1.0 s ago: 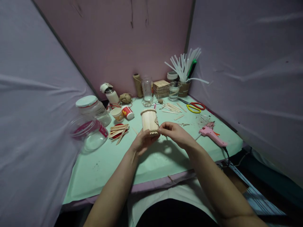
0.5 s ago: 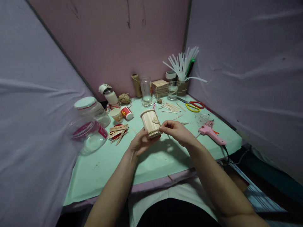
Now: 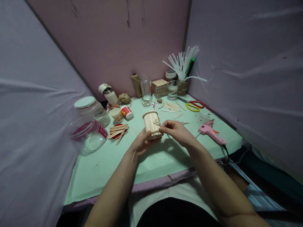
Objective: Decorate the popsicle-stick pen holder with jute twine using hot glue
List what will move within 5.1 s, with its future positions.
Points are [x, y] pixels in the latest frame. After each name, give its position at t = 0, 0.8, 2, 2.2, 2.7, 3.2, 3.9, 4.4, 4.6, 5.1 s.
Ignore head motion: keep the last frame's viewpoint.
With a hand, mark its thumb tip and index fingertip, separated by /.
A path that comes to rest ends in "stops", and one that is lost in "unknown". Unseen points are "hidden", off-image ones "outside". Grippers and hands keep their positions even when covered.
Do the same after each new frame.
popsicle-stick pen holder: [152, 125] [149, 123] [148, 123] [148, 124] [152, 129] [145, 127] [140, 124] stops
pink hot glue gun: [210, 132] [210, 132] [207, 130] [207, 122] [197, 140] [187, 146] [180, 153] stops
braided jute twine: [160, 131] [163, 132] [160, 133] [160, 135] [165, 143] [164, 152] [166, 135] stops
left hand: [152, 130]/[155, 124] [141, 127]/[153, 125] [145, 127]/[149, 122] [147, 130]/[150, 121] [154, 153]/[153, 121] [151, 151]/[151, 124] [149, 145]/[145, 121] stops
right hand: [158, 128]/[163, 131] [167, 133]/[166, 134] [205, 132]/[210, 130] [207, 128]/[204, 128] [202, 144]/[193, 147] [194, 148]/[188, 155] [186, 158]/[174, 151] [185, 157]/[173, 150] [185, 157]/[174, 151] [185, 158]/[176, 154]

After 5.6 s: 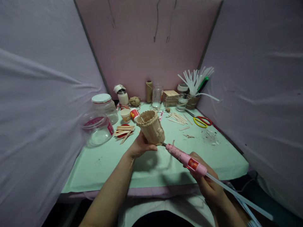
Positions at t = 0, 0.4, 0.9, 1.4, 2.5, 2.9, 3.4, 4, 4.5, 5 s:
popsicle-stick pen holder: [151, 128] [151, 128] [152, 128] [153, 125] [157, 126] [157, 127] [158, 129] stops
pink hot glue gun: [187, 162] [189, 161] [189, 158] [207, 142] [213, 147] stops
braided jute twine: [172, 143] [166, 145] [166, 147] [166, 144] [167, 139] [167, 139] [167, 139] [165, 140] [165, 140] [168, 140]
left hand: [157, 150]/[155, 126] [158, 150]/[155, 125] [158, 150]/[155, 125] [152, 136]/[153, 124] [159, 140]/[156, 126] [158, 139]/[157, 127] [153, 131]/[163, 131] [157, 136]/[161, 130] [161, 137]/[161, 130] [161, 139]/[162, 132]
right hand: [192, 169]/[183, 164] [193, 168]/[187, 167] [194, 166]/[187, 165] [207, 145]/[209, 144] [168, 136]/[169, 140] [166, 136]/[168, 141] [166, 136]/[169, 140] [164, 137]/[167, 142] [165, 138]/[169, 141] [167, 139]/[170, 143]

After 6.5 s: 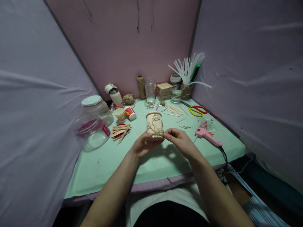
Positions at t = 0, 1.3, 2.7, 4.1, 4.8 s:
popsicle-stick pen holder: [155, 126] [156, 128] [147, 125] [148, 125] [145, 124]
pink hot glue gun: [207, 135] [207, 135] [203, 132] [189, 150] [181, 156]
braided jute twine: [164, 134] [165, 136] [162, 144] [157, 142] [156, 140]
left hand: [153, 134]/[157, 125] [158, 136]/[159, 129] [144, 133]/[148, 121] [151, 145]/[150, 120] [151, 144]/[147, 120]
right hand: [162, 134]/[166, 137] [165, 136]/[167, 138] [203, 136]/[208, 133] [192, 155]/[182, 155] [187, 162]/[175, 154]

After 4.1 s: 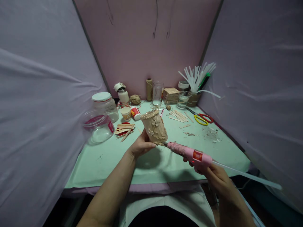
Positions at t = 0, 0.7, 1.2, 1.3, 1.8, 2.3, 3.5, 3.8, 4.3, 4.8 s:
pink hot glue gun: [193, 156] [185, 161] [185, 161] [186, 161] [186, 161] [186, 161] [189, 159] [190, 155] [210, 140] [215, 144]
left hand: [156, 146]/[156, 122] [156, 145]/[154, 122] [156, 145]/[154, 123] [156, 146]/[154, 122] [156, 146]/[154, 123] [157, 146]/[154, 122] [157, 145]/[155, 123] [157, 145]/[155, 122] [155, 139]/[155, 123] [159, 142]/[154, 124]
right hand: [198, 162]/[186, 161] [192, 168]/[179, 159] [192, 168]/[179, 158] [192, 168]/[180, 158] [191, 168]/[181, 157] [192, 166]/[180, 158] [196, 163]/[184, 156] [197, 162]/[187, 154] [210, 142]/[214, 140] [166, 140]/[164, 144]

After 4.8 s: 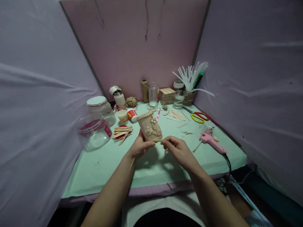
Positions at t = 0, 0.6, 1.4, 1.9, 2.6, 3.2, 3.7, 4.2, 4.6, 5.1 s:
braided jute twine: [161, 143] [165, 139] [166, 136] [162, 134] [159, 134] [157, 135] stops
left hand: [156, 144]/[151, 126] [156, 145]/[154, 126] [154, 138]/[158, 129] [149, 128]/[157, 128] [154, 136]/[155, 128] [155, 137]/[156, 127] [156, 137]/[155, 128] [156, 136]/[156, 128] [148, 128]/[154, 127] [149, 128]/[155, 128]
right hand: [162, 141]/[162, 145] [167, 137]/[167, 140] [166, 135]/[168, 137] [163, 133]/[165, 134] [159, 133]/[161, 133] [157, 134]/[162, 134] [158, 133]/[162, 135] [158, 133]/[162, 135] [160, 135]/[157, 132] [160, 135]/[157, 132]

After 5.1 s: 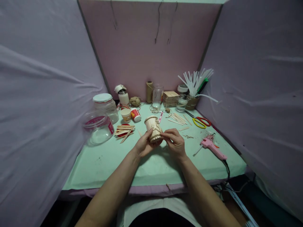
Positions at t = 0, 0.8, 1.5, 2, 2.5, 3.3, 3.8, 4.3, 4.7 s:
left hand: [153, 129]/[158, 129] [155, 129]/[151, 125] [154, 128]/[150, 126] [155, 128]/[151, 125] [151, 127]/[155, 125] [152, 128]/[157, 127] [151, 127]/[157, 127] [153, 128]/[158, 127] [157, 133]/[157, 126]
right hand: [164, 136]/[161, 133] [165, 132]/[162, 128] [158, 137]/[158, 130] [158, 138]/[158, 129] [163, 137]/[161, 132] [162, 137]/[158, 135] [163, 137]/[163, 129] [166, 136]/[163, 133] [168, 133]/[169, 129]

